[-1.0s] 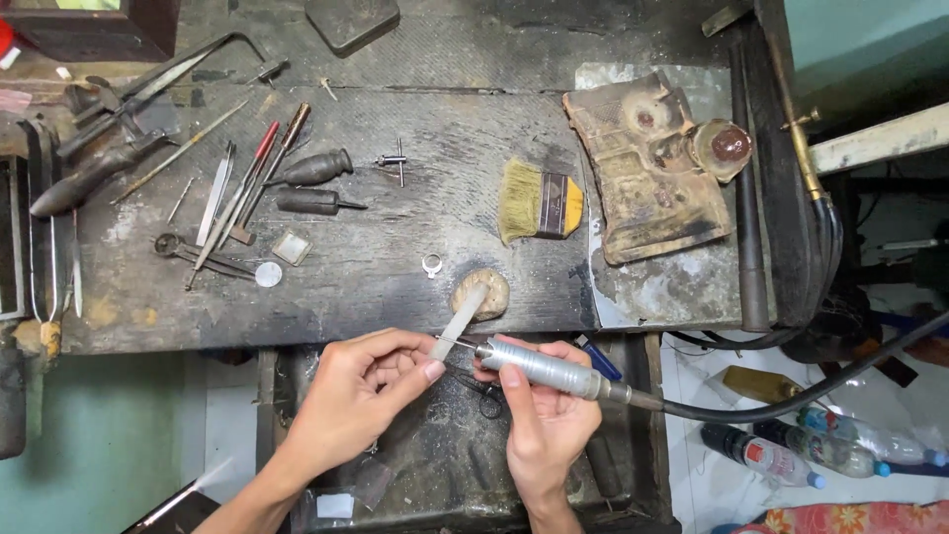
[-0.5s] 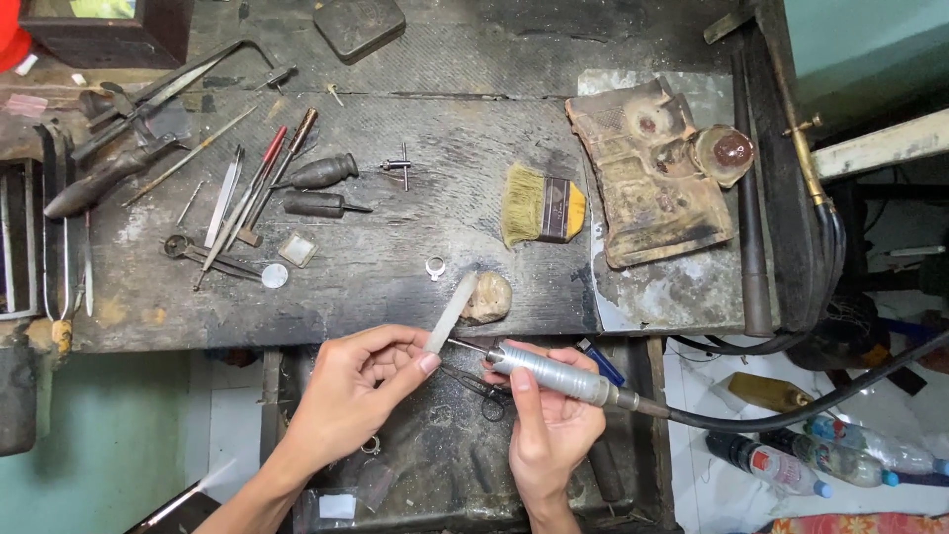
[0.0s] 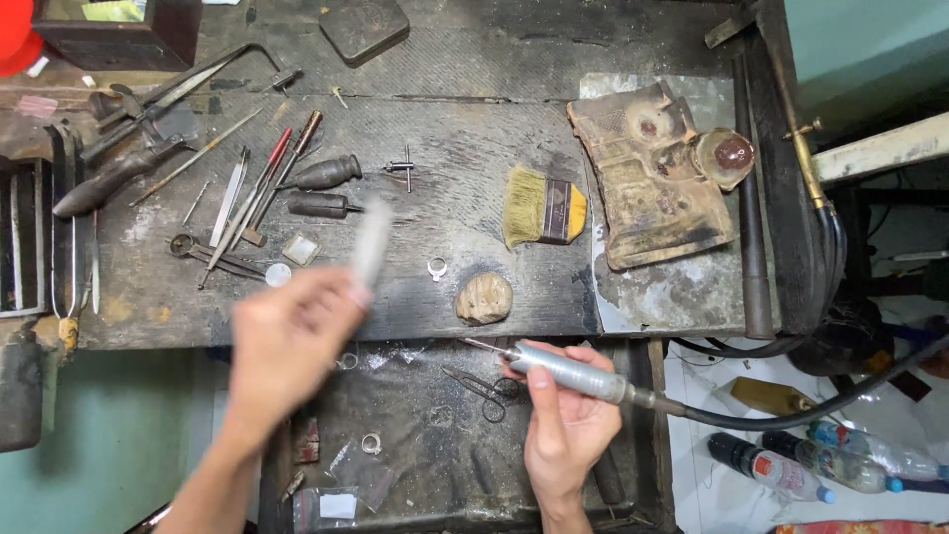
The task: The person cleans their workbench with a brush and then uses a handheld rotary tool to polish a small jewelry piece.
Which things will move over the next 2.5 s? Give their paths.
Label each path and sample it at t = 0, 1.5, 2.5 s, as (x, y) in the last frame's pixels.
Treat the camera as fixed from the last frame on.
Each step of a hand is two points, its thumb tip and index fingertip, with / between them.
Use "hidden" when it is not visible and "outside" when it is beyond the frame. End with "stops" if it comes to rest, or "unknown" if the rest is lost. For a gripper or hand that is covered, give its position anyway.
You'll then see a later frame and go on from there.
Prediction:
silver rotary tool handpiece: (568, 372) (643, 319) (586, 321)
flat white sharpening stick: (369, 248) (245, 184) (245, 184)
small silver ring: (437, 268) (480, 268) (495, 274)
left hand: (362, 301)/(359, 281) (475, 278)/(489, 249) (489, 278)/(488, 279)
right hand: (533, 373)/(564, 352) (633, 323)/(670, 314) (563, 315)/(595, 308)

